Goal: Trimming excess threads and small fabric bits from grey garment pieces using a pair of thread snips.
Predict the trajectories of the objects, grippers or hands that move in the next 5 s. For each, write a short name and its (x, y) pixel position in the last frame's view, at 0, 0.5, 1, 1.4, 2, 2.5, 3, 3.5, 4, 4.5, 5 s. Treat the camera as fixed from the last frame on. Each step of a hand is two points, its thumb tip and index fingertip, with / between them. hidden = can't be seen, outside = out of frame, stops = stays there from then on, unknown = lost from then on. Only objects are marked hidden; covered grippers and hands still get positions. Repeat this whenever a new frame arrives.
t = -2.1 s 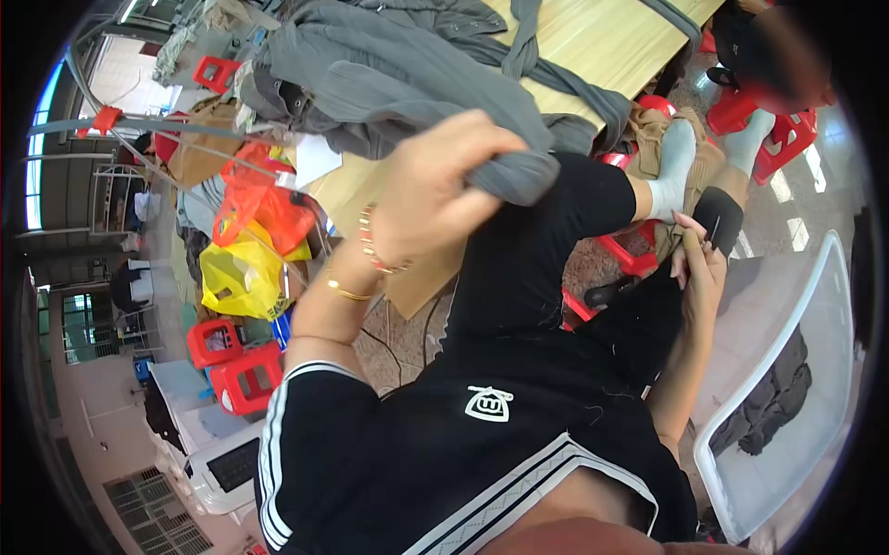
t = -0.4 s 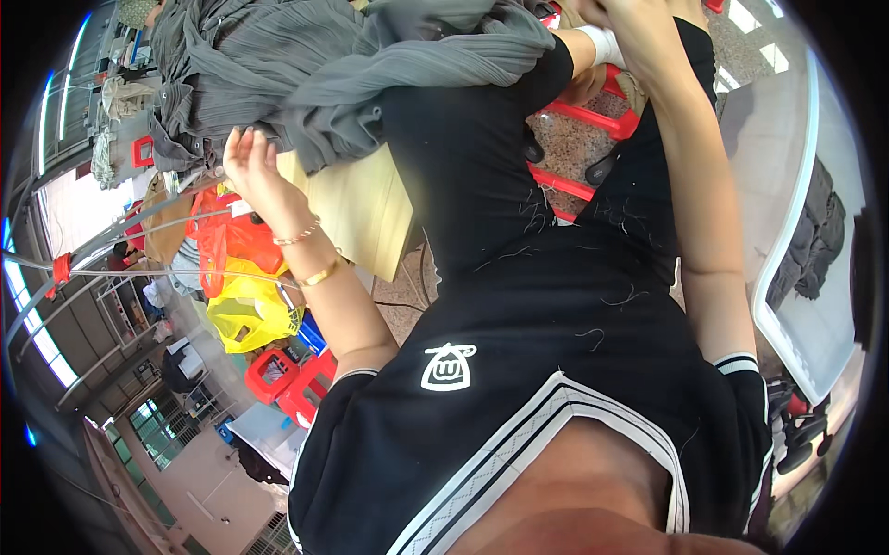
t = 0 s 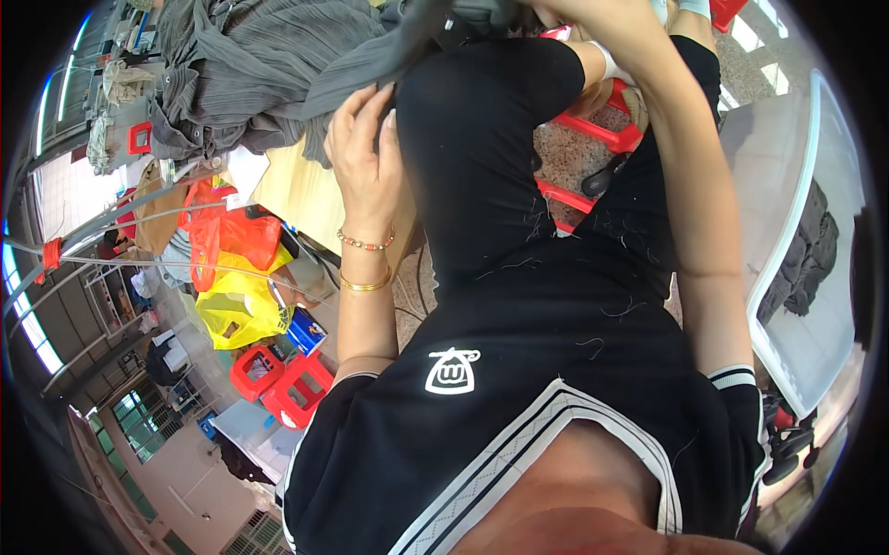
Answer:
grey ribbed garment with hooks: (347, 58) (360, 50) outside (442, 12) (456, 98) (456, 89) (460, 86) (432, 103) (419, 104) (456, 100) (437, 88)
thread snips: hidden (473, 3) outside outside (585, 69) (543, 100) (552, 103) (498, 115) (451, 123) (535, 58) (519, 79)
left hand: (387, 121)/(384, 93) (400, 128)/(388, 83) (419, 31)/(417, 8) (317, 53)/(325, 23) (382, 144)/(353, 118) (443, 131)/(428, 98) (429, 121)/(427, 103) (391, 138)/(403, 123) (396, 135)/(401, 122) (454, 147)/(421, 110) (486, 145)/(471, 95)
right hand: outside (436, 38)/(452, 13) outside (605, 14)/outside (569, 96)/(535, 45) (530, 134)/(508, 48) (516, 141)/(515, 52) (500, 140)/(472, 90) (470, 140)/(434, 101) (539, 89)/(522, 40) unknown

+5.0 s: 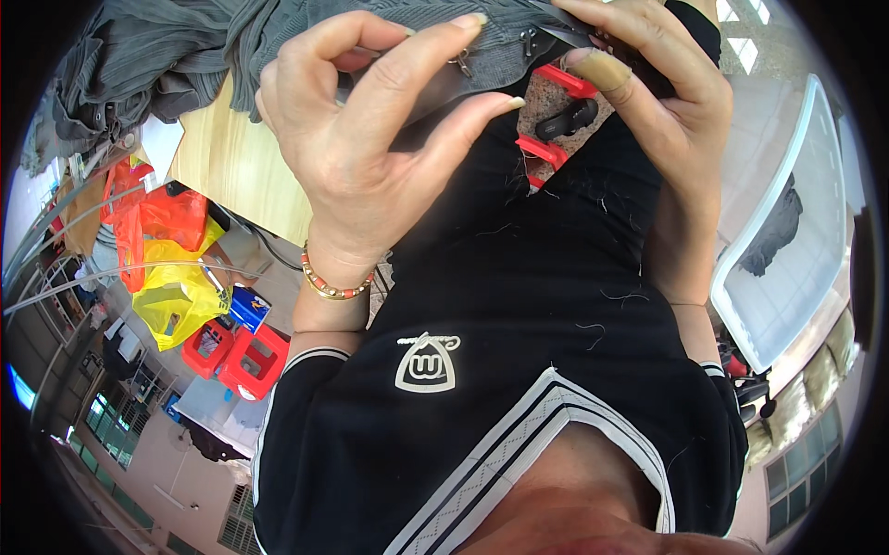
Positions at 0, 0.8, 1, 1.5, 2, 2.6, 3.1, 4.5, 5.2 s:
grey ribbed garment with hooks: (410, 17) (419, 21) (423, 20) (426, 20) (369, 36) (351, 6) (386, 8) (372, 3) (391, 24)
thread snips: (544, 17) (499, 58) (495, 55) (508, 40) (560, 21) (560, 31) (552, 27) (471, 21) outside
left hand: (471, 96)/(467, 28) (404, 55)/(403, 41) (392, 52)/(396, 37) (413, 55)/(391, 35) (347, 67)/(329, 62) (383, 47)/(372, 25) (341, 36)/(350, 28) (347, 55)/(367, 45) (323, 69)/(351, 51)

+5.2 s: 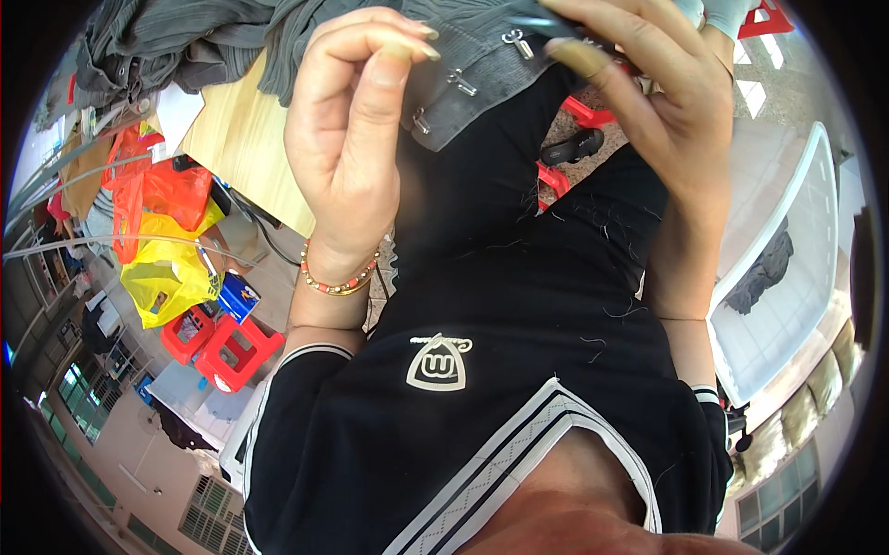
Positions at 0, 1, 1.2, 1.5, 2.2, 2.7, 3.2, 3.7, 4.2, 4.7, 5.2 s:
grey ribbed garment with hooks: (451, 35) (467, 40) (442, 47) (444, 45) (445, 42) (439, 44) (424, 51) (469, 21) (467, 36) (446, 37) (449, 31)
thread snips: (558, 28) (550, 61) (491, 76) (492, 77) (511, 70) (516, 64) (515, 60) (562, 27) (564, 34) (530, 71) (497, 69)
left hand: (381, 65)/(409, 53) (408, 69)/(413, 57) (393, 65)/(399, 53) (387, 65)/(396, 51) (422, 91)/(420, 61) (411, 80)/(409, 70) (332, 91)/(338, 73) (469, 82)/(469, 38) (414, 61)/(418, 50) (372, 62)/(387, 45) (413, 56)/(409, 36)
right hand: (552, 62)/outside (540, 100)/(520, 26) (516, 108)/(472, 38) (511, 119)/(479, 48) (520, 102)/(479, 44) (524, 98)/(485, 41) (523, 95)/(487, 37) (533, 72)/outside (539, 76)/outside (536, 107)/(504, 40) (518, 92)/(480, 39)

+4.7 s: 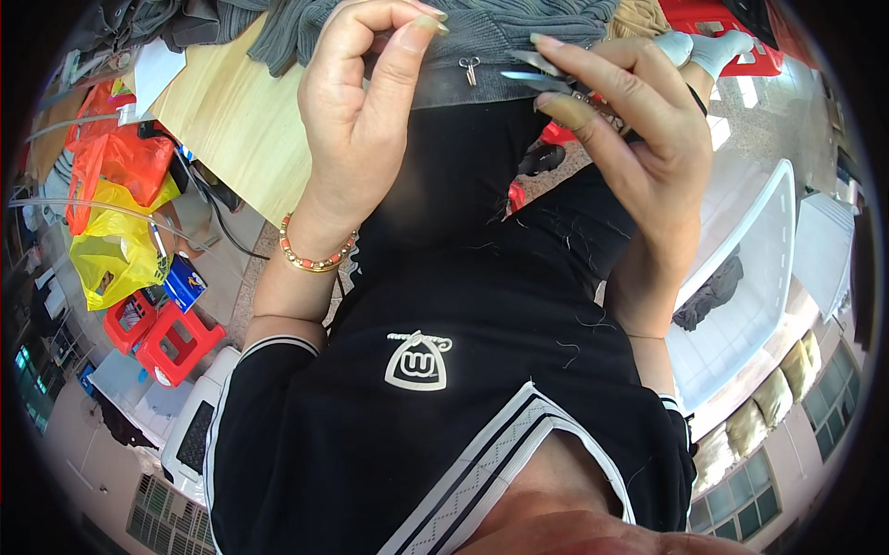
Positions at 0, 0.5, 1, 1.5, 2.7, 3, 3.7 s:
grey ribbed garment with hooks: (483, 28) (486, 23) (476, 24) (448, 17) outside outside outside
thread snips: (556, 78) (526, 69) (513, 65) (634, 60) (595, 46) (579, 39) hidden
left hand: (400, 34)/(419, 22) (439, 39)/(441, 20) (444, 37)/(436, 21) (387, 64)/(392, 42) (483, 18)/(478, 10) (500, 18)/(489, 11) (501, 52)/outside
right hand: (549, 113)/(543, 44) (538, 95)/(521, 37) (525, 87)/(504, 33) (617, 80)/(625, 34) (580, 63)/(589, 6) (573, 58)/(581, 5) (612, 29)/outside

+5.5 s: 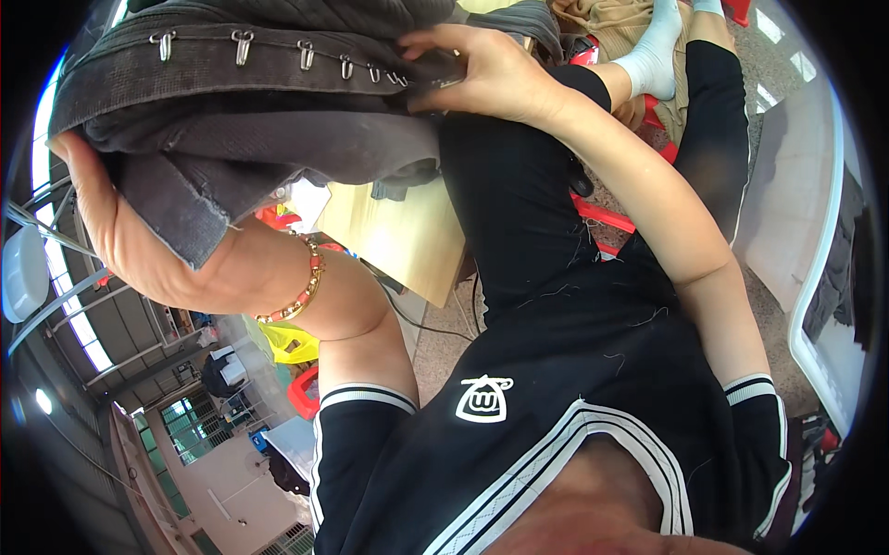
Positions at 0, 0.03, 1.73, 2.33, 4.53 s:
grey ribbed garment with hooks: (264, 94) (263, 96) (404, 102) (508, 122) (473, 112)
left hand: (165, 112)/(117, 110) (162, 115)/(112, 117) (276, 148)/(274, 132) (453, 194)/(449, 188) (503, 157)/(493, 132)

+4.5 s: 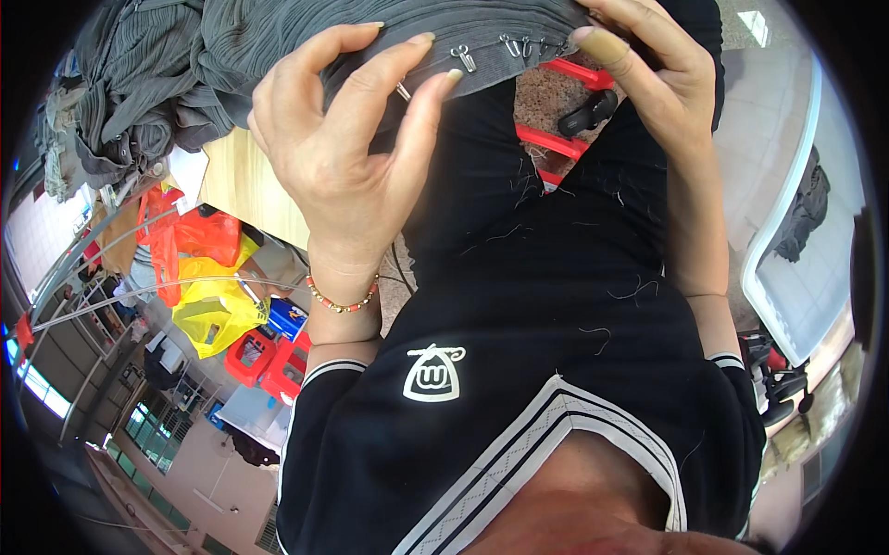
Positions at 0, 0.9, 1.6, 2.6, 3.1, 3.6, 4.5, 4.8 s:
grey ribbed garment with hooks: (382, 21) (356, 11) outside outside (386, 8) (411, 76) (419, 81) (410, 85)
thread snips: (594, 17) (491, 58) hidden (529, 47) (561, 35) (586, 27) (503, 103) (479, 103)
left hand: (427, 82)/(414, 47) (437, 69)/(429, 60) (454, 66)/(451, 35) (491, 27)/(476, 24) (388, 102)/(334, 76) (304, 115)/(292, 118) (380, 120)/(363, 105) (373, 129)/(367, 115)
right hand: (581, 48)/outside (497, 75)/(470, 23) (570, 44)/outside (539, 64)/(520, 22) (595, 59)/(594, 18) (584, 43)/(566, 6) (517, 125)/(478, 74) (499, 130)/(449, 79)

